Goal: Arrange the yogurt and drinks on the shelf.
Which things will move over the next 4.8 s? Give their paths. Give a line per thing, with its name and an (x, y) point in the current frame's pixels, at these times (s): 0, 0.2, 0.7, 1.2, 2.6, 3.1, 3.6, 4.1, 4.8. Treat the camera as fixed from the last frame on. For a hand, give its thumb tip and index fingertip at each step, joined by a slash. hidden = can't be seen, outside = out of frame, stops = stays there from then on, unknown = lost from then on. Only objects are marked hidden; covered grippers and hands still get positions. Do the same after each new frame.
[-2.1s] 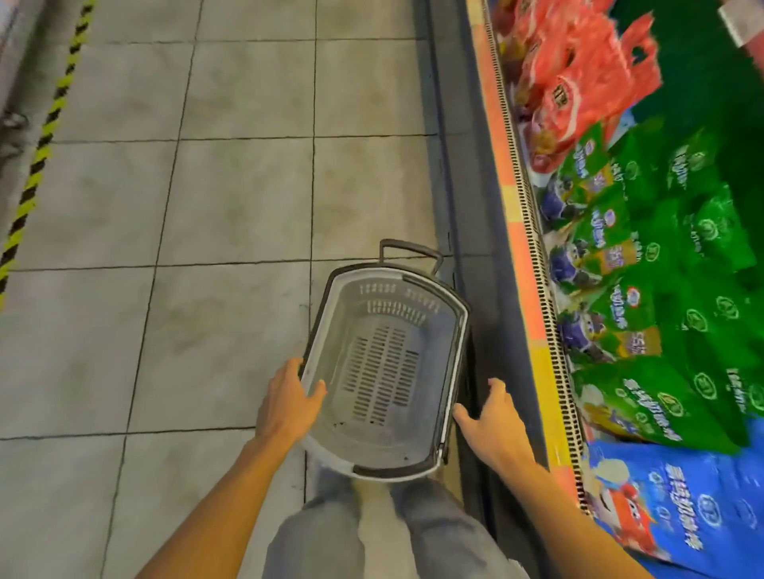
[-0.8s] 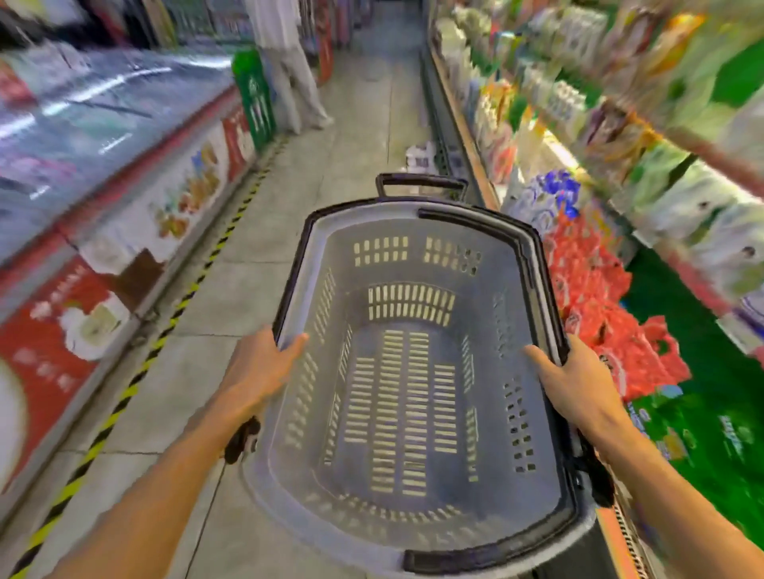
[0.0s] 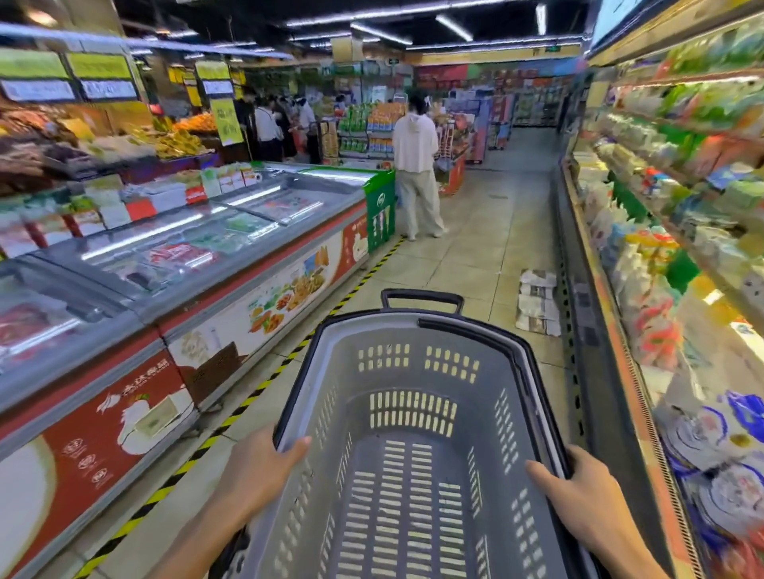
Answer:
gray plastic shopping basket: (408, 454) (406, 372) (438, 272) (462, 226) (522, 225) (522, 267) (522, 271) (544, 227) hidden
left hand: (310, 432)/(293, 435) (334, 355)/(318, 367) (395, 261)/(386, 268) (427, 222)/(418, 229) (498, 222)/(495, 226) (500, 262)/(498, 266) (501, 267)/(495, 269) (550, 219)/(548, 219) (640, 191)/(644, 190)
right hand: (526, 462)/(546, 463) (488, 375)/(513, 383) (492, 275)/(518, 278) (500, 226)/(519, 230) (546, 227)/(558, 233) (545, 271)/(555, 277) (545, 273)/(553, 278) (567, 223)/(571, 227) (658, 195)/(666, 198)

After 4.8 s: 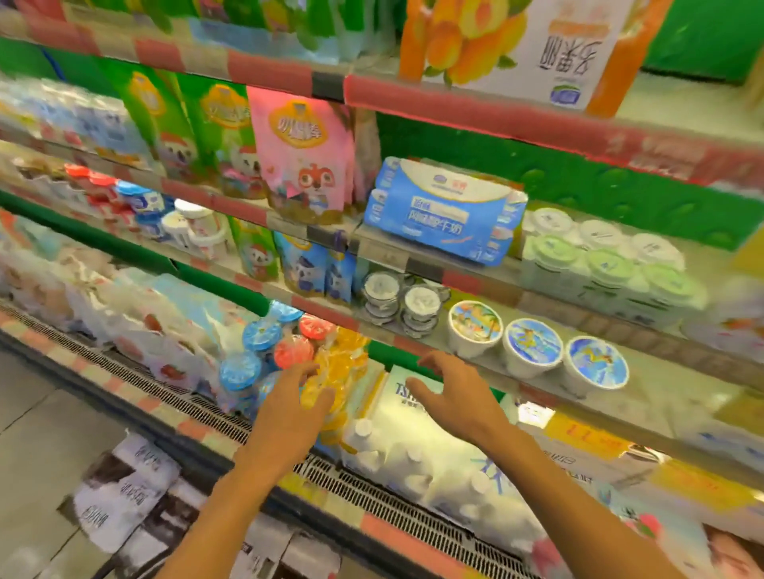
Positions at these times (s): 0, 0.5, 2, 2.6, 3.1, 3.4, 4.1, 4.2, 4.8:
left hand: (329, 388)/(321, 366) (407, 344)/(403, 321) (519, 362)/(519, 339) (517, 365)/(532, 353) (530, 364)/(529, 354) (530, 361)/(532, 351) stops
right hand: (408, 378)/(418, 361) (484, 380)/(502, 366) (567, 375)/(590, 358) (592, 392)/(593, 379) (572, 372)/(594, 350) (587, 367)/(612, 358) (594, 399)/(590, 367) (593, 396)/(593, 369) (580, 388)/(585, 348)

